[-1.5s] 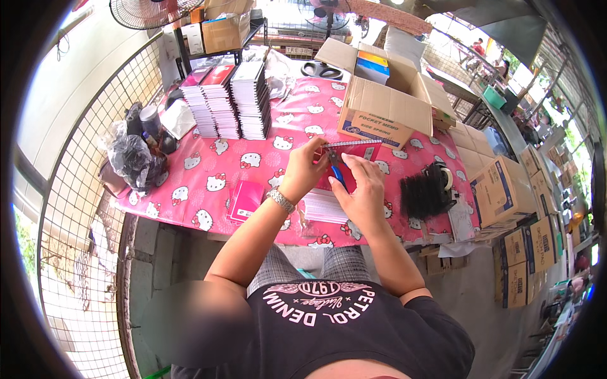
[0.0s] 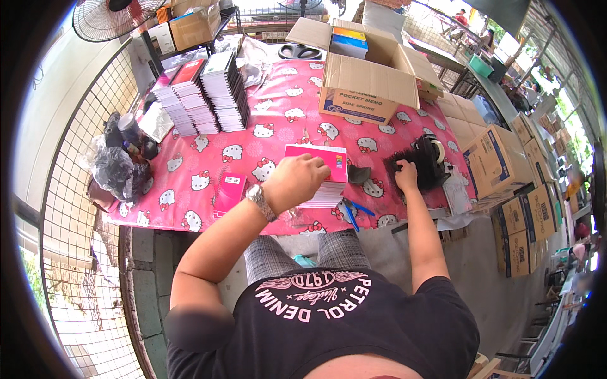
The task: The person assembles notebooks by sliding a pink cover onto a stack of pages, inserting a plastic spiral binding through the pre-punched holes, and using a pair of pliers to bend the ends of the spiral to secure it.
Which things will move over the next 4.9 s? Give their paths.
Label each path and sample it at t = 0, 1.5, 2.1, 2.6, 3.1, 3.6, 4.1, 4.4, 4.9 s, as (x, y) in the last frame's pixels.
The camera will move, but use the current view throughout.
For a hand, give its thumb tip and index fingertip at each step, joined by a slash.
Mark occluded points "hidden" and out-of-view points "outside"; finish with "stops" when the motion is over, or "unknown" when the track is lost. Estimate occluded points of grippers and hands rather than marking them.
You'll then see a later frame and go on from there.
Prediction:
dark green rubber pad: (358, 174) (358, 174) (358, 174) (352, 139) (370, 139) (339, 131) (334, 127) (348, 153) (362, 178)
pink pocket notebook: (321, 163) (321, 159) (308, 161) (317, 159) (329, 162) (327, 157) (327, 159) (330, 147) (332, 140)
black spiral coil: hidden (360, 152) (355, 160) (369, 162) (361, 153) (346, 144) (338, 144) (331, 132) (335, 126)
left hand: (319, 182)/(323, 174) (337, 151)/(337, 137) (336, 160)/(334, 151) (332, 157)/(321, 144) (334, 155)/(328, 139) (316, 145)/(314, 132) (318, 146)/(312, 132) (308, 136)/(305, 128) (314, 137)/(311, 133)
right hand: (398, 171)/(398, 162) (362, 151)/(356, 140) (360, 149)/(351, 142) (361, 137)/(350, 123) (382, 151)/(362, 134) (363, 136)/(344, 123) (349, 132)/(331, 118) (350, 163)/(354, 155) (349, 208)/(358, 190)

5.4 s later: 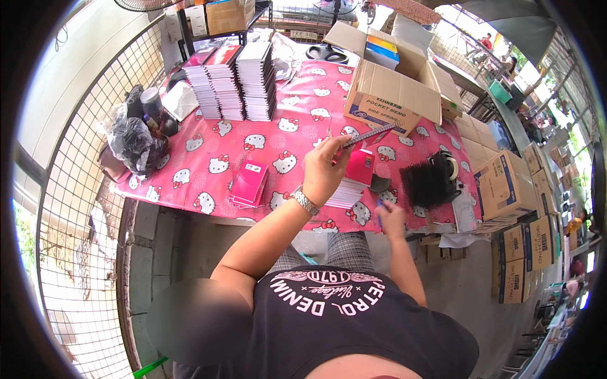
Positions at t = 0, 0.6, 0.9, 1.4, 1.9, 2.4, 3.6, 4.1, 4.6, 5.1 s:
blue-handled pliers: (381, 206) (348, 175) (391, 173) (364, 209) stops
pink pocket notebook: (368, 138) (349, 126) (265, 129) (251, 183) (247, 180) (248, 180) (260, 173) stops
pink pocket notebook: (355, 166) (355, 166) (355, 166) (355, 166) (355, 166) (355, 166) (355, 166) (353, 150) (361, 160) (358, 160)
black spiral coil: (368, 135) (348, 123) (267, 130) (260, 185) (256, 181) (259, 183) (248, 176) hidden hidden hidden
black spiral coil: hidden hidden hidden hidden hidden hidden hidden (413, 150) (386, 149) (378, 152)
left hand: (347, 150)/(348, 137) (320, 147)/(324, 133) (262, 126)/(265, 120) (271, 186)/(256, 162) (263, 185)/(238, 161) (266, 184)/(230, 161) (348, 180)/(354, 163) (346, 154)/(353, 153) (354, 146)/(358, 140) (358, 148)/(356, 142)
right hand: (374, 210)/(380, 201) (350, 186)/(340, 160) (384, 180)/(393, 158) (397, 186)/(403, 180) (400, 186)/(406, 178) (275, 211)/(276, 194) (395, 185)/(401, 179) (412, 153)/(414, 144) (386, 152)/(383, 141) (380, 152)/(374, 144)

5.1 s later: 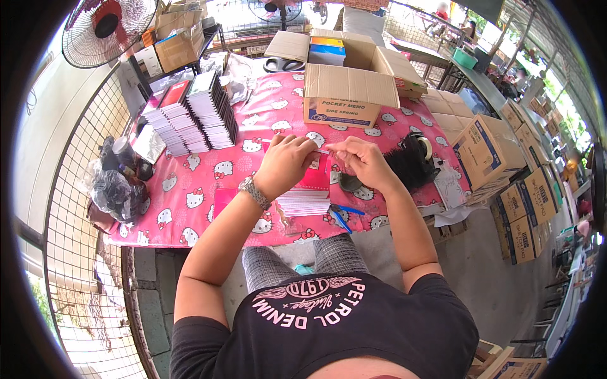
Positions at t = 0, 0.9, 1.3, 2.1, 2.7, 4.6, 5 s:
blue-handled pliers: (340, 213) (340, 213) (340, 213) (340, 213) (340, 213) (309, 162) (303, 167)
dark green rubber pad: (349, 182) (349, 182) (338, 160) (332, 143) (322, 141) (341, 183) (341, 183)
pink pocket notebook: (307, 171) (300, 168) (299, 170) (313, 167) (309, 167) (305, 145) (308, 144)
black spiral coil: (337, 154) (342, 167) (344, 169) (332, 155) (318, 153) (306, 132) (310, 136)
left hand: (316, 155)/(313, 150) (320, 164)/(320, 151) (309, 171)/(302, 157) (299, 157)/(298, 142) (300, 155)/(295, 142) (296, 145)/(290, 145) (291, 154)/(292, 143)
right hand: (338, 154)/(330, 148) (348, 138)/(344, 135) (331, 156)/(333, 146) (339, 146)/(324, 140) (335, 140)/(316, 136) (311, 179)/(320, 151) (308, 179)/(314, 152)

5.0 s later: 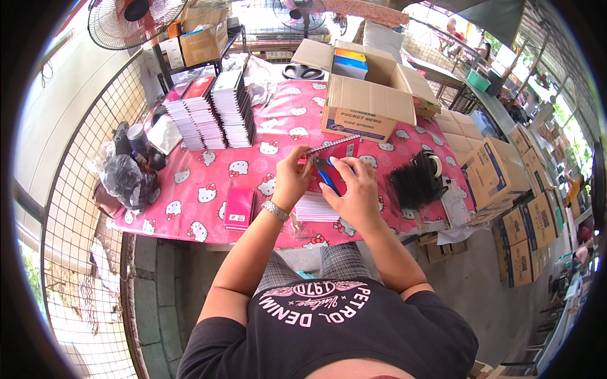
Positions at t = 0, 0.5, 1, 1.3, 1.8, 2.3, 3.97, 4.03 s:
blue-handled pliers: (324, 172) (363, 179) (352, 221) stops
pink pocket notebook: (333, 151) (255, 166) (238, 206) (243, 195) stops
pink pocket notebook: (318, 183) (318, 183) (318, 183) (318, 183) (329, 176) (320, 172) (326, 174) (326, 174)
black spiral coil: (332, 144) (244, 157) (250, 210) (253, 206) hidden hidden hidden hidden
black spiral coil: hidden hidden hidden hidden (390, 168) (370, 181) (357, 167) (357, 167)
left hand: (311, 159)/(312, 149) (239, 174)/(234, 167) (224, 213)/(218, 209) (322, 196)/(325, 181) (322, 188)/(324, 181) (323, 180)/(328, 173) (337, 168)/(337, 160) (337, 168)/(337, 160)
right hand: (327, 184)/(335, 159) (354, 188)/(360, 171) (382, 193)/(386, 188) (391, 190)/(394, 182) (386, 171)/(386, 158) (367, 184)/(365, 174) (359, 165)/(352, 160) (359, 163)/(352, 158)

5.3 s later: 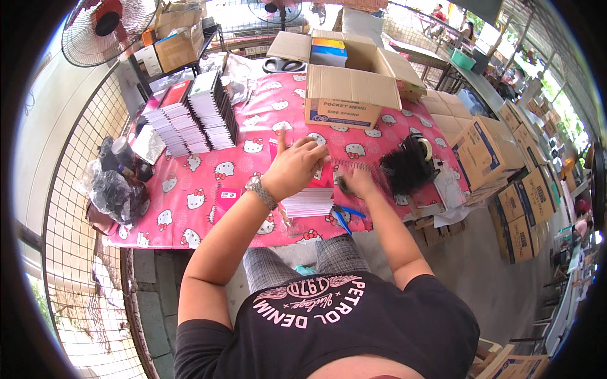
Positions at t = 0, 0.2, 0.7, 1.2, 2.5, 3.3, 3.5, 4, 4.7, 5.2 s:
blue-handled pliers: (342, 214) (342, 214) (342, 214) (342, 214) (350, 176) (307, 188) (337, 174) (346, 219) (352, 213) (352, 213)
dark green rubber pad: (343, 182) (343, 173) (334, 150) (328, 136) (343, 184) stops
pink pocket notebook: (307, 169) (306, 170) (312, 167) (309, 166) (310, 155) (305, 143) (256, 148) (228, 211) hidden hidden
black spiral coil: (353, 164) (346, 173) (329, 159) (328, 158) (310, 142) (307, 137) (256, 147) (239, 214) hidden hidden
left hand: (324, 166)/(322, 152) (313, 168)/(305, 153) (300, 162)/(296, 148) (302, 159)/(298, 146) (292, 155)/(288, 154) (282, 162)/(280, 152) (236, 155)/(236, 146) (235, 187)/(234, 178) (305, 157)/(305, 165) (305, 153)/(306, 160)
right hand: (343, 173)/(351, 167) (338, 177)/(341, 167) (349, 159)/(324, 147) (337, 148)/(314, 137) (338, 190)/(351, 167) (314, 189)/(302, 176) (336, 183)/(337, 164) (335, 209)/(344, 182) (326, 198)/(325, 153) (328, 195)/(329, 148)

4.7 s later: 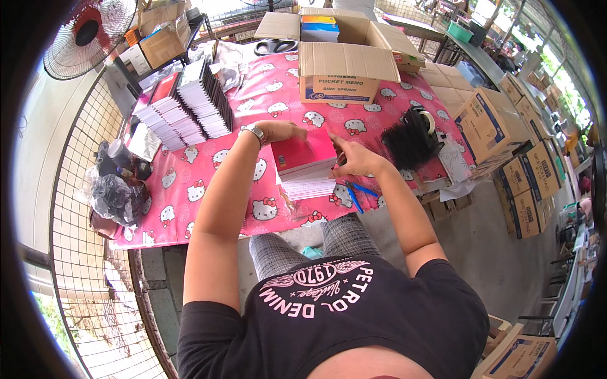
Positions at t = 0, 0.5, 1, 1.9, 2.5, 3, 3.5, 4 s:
stack of unbound pink notebooks: (304, 153) (306, 150) (278, 123) (310, 175) stops
pink pocket notebook: hidden hidden hidden (305, 152) (308, 152) (304, 151) (308, 157) (317, 157)
black spiral coil: hidden hidden hidden hidden (381, 140) (334, 144) (332, 138) (338, 142)
left hand: (307, 137)/(307, 145) (306, 132)/(308, 140) (262, 119)/(274, 118) (308, 168)/(305, 161) (307, 163)/(309, 154) (313, 141)/(312, 131) (312, 145)/(316, 137) (315, 150)/(321, 136)
right hand: (331, 177)/(327, 131) (333, 174)/(331, 126) (326, 133)/(327, 123) (372, 160)/(377, 156) (379, 134)/(375, 129) (335, 148)/(328, 137) (334, 139)/(325, 130) (336, 139)/(335, 129)

